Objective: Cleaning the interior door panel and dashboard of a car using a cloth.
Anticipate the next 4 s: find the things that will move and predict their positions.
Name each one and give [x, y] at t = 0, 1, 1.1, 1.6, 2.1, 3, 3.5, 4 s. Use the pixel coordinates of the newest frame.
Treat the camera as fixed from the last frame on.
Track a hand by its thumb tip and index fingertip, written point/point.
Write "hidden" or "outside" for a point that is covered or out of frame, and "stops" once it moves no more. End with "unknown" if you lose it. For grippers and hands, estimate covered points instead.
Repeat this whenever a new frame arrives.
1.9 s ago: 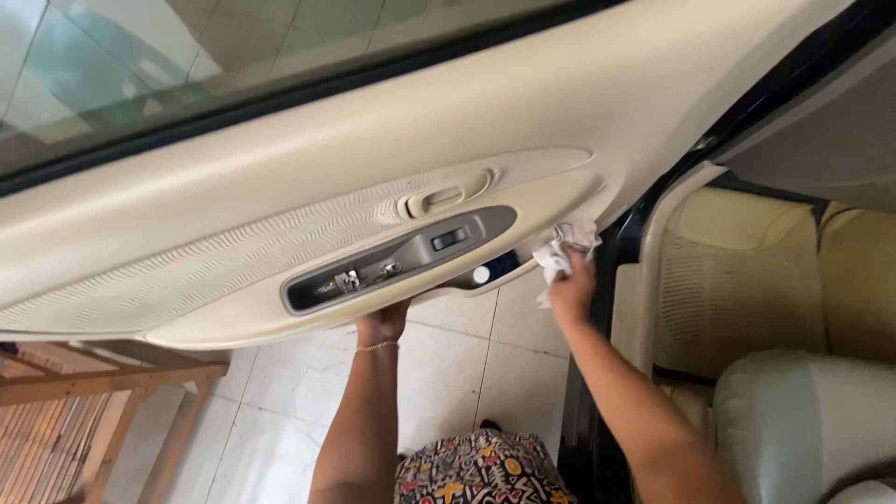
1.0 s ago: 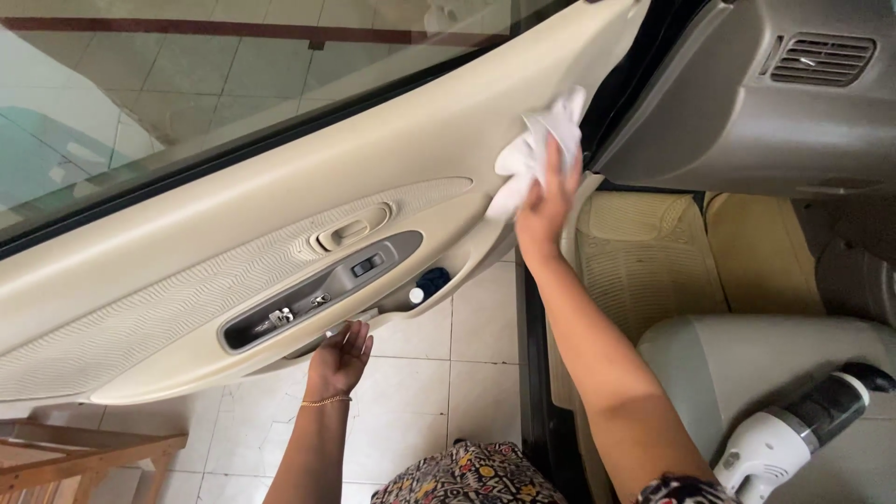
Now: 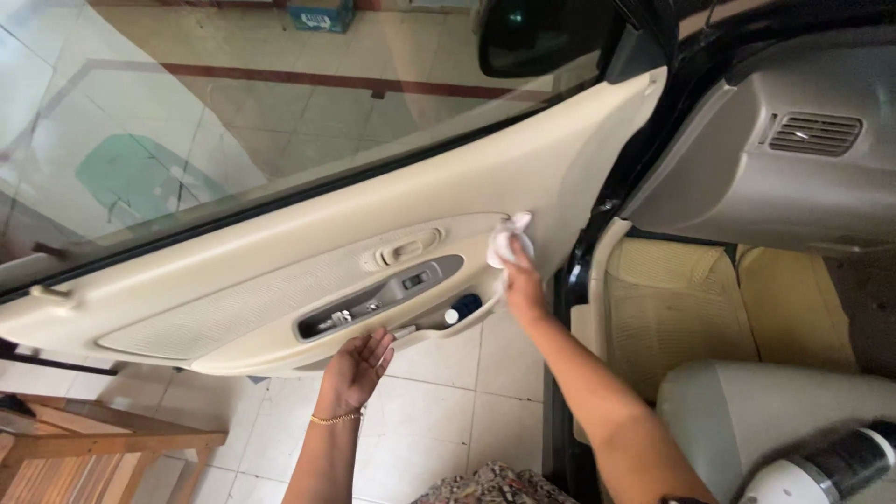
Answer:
white cleaning cloth: [508, 244] [454, 182] [508, 161] [479, 188] [503, 155] [566, 155] [572, 192] [626, 143]
left hand: [360, 338]/[373, 331] [278, 342]/[295, 323] [283, 343]/[298, 323] [349, 307]/[363, 292] [390, 287]/[401, 273] [345, 309]/[360, 294] [393, 278]/[405, 266] [418, 271]/[429, 261]
right hand: [511, 274]/[495, 251] [479, 196]/[443, 163] [521, 181]/[502, 138] [492, 191]/[484, 164] [494, 195]/[506, 144] [571, 167]/[589, 139] [563, 216]/[578, 189] [610, 148]/[611, 142]

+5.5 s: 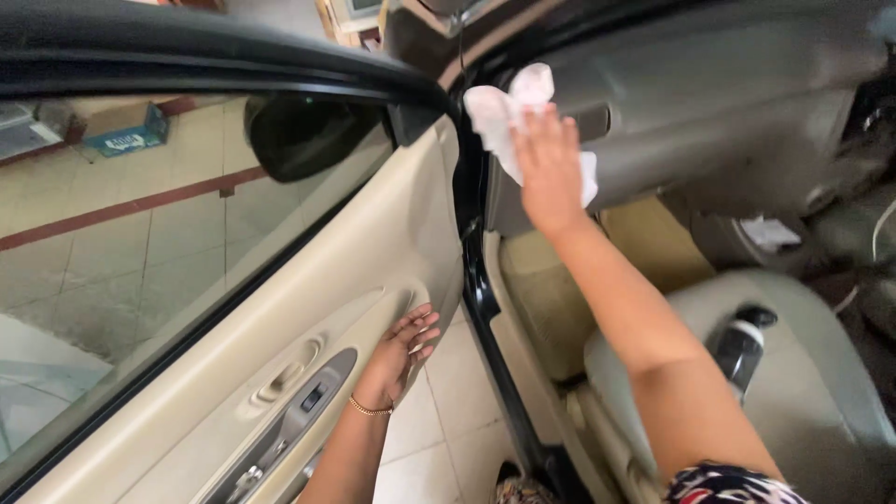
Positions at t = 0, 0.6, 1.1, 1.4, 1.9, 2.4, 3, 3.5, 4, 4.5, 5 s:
white cleaning cloth: [518, 126] [533, 236] [606, 152] [542, 177] [607, 126] [637, 117] [640, 89] [614, 75] [570, 79] [604, 78] [744, 101]
left hand: [416, 323]/[429, 309] [424, 290]/[434, 279] [482, 225]/[486, 212] [513, 183]/[501, 153] [525, 165]/[511, 127] [520, 164]/[511, 128] [516, 156]/[511, 126] stops
right hand: [528, 166]/[516, 130] [522, 237]/[510, 222] [608, 174]/[605, 155] [562, 200]/[550, 183] [600, 162]/[602, 140] [647, 124]/[645, 101] [639, 115]/[629, 82] [622, 74]/[627, 66] [578, 85]/[565, 75] [613, 97]/[620, 70] [710, 136]/[724, 116]

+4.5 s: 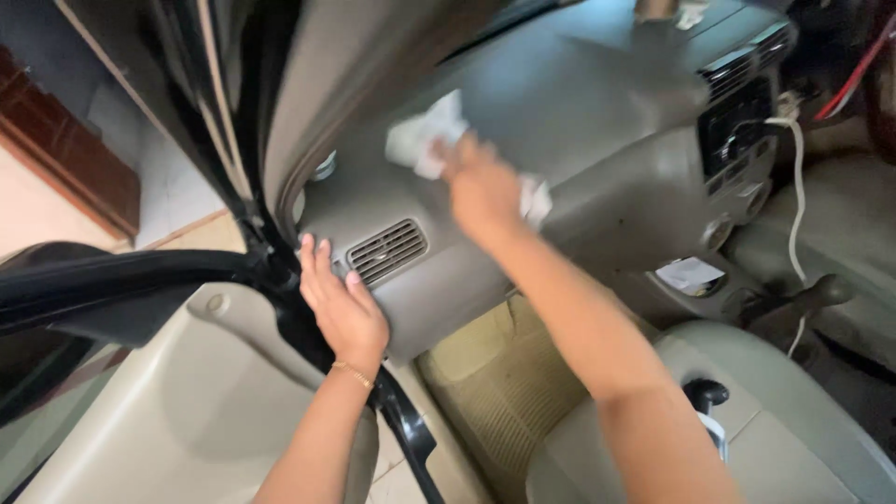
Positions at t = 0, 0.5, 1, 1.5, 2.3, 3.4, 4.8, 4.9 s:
white cleaning cloth: [445, 144] [628, 125] [566, 178] [507, 306] [506, 304] [455, 274] [554, 94] [507, 106]
left hand: [352, 273]/[323, 240] [348, 274]/[316, 242] [352, 276]/[317, 241] [360, 277]/[325, 242] [360, 280]/[321, 247] [367, 292]/[341, 245] [463, 191]/[450, 152] [460, 187]/[449, 153]
right hand: [465, 164]/[461, 131] [606, 171]/[614, 146] [570, 216]/[590, 190] [488, 309]/[502, 289] [510, 298]/[538, 272] [439, 306]/[429, 270] [563, 128]/[565, 74] [526, 136]/[501, 99]

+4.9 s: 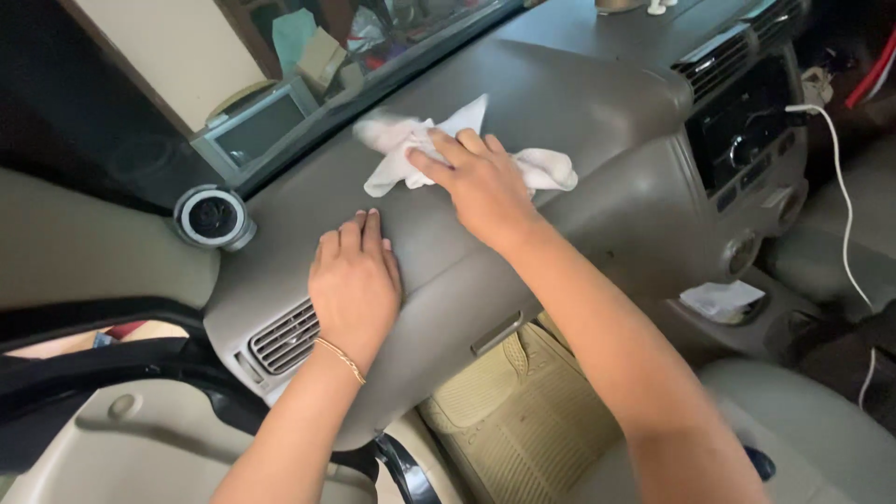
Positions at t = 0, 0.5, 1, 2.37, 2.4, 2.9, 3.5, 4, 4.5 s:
white cleaning cloth: [441, 147] [564, 50] [613, 62] [418, 105] [429, 95] [391, 157] [523, 159] [627, 165] [742, 210]
left hand: [386, 244]/[371, 208] [376, 232]/[378, 213] [383, 234]/[388, 203] [334, 250]/[331, 228] [332, 251]/[330, 230] [336, 250]/[330, 239] [349, 247]/[348, 231] [358, 244]/[356, 229] [359, 243]/[356, 230]
right hand: [468, 176]/[431, 141] [547, 49]/[550, 26] [544, 49]/[566, 38] [429, 111]/[412, 97] [440, 101]/[425, 84] [420, 153]/[385, 154] [533, 226]/[498, 171] [587, 249]/[590, 190] [687, 241]/[718, 208]

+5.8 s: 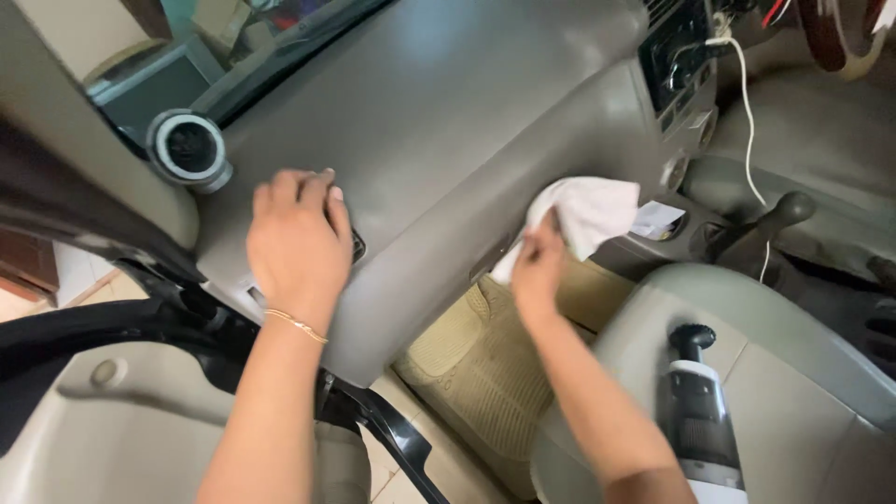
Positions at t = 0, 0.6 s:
white cleaning cloth: [581, 214] [560, 147]
left hand: [337, 196]/[331, 177] [309, 365]/[286, 313]
right hand: [532, 238]/[544, 210] [492, 182]/[520, 141]

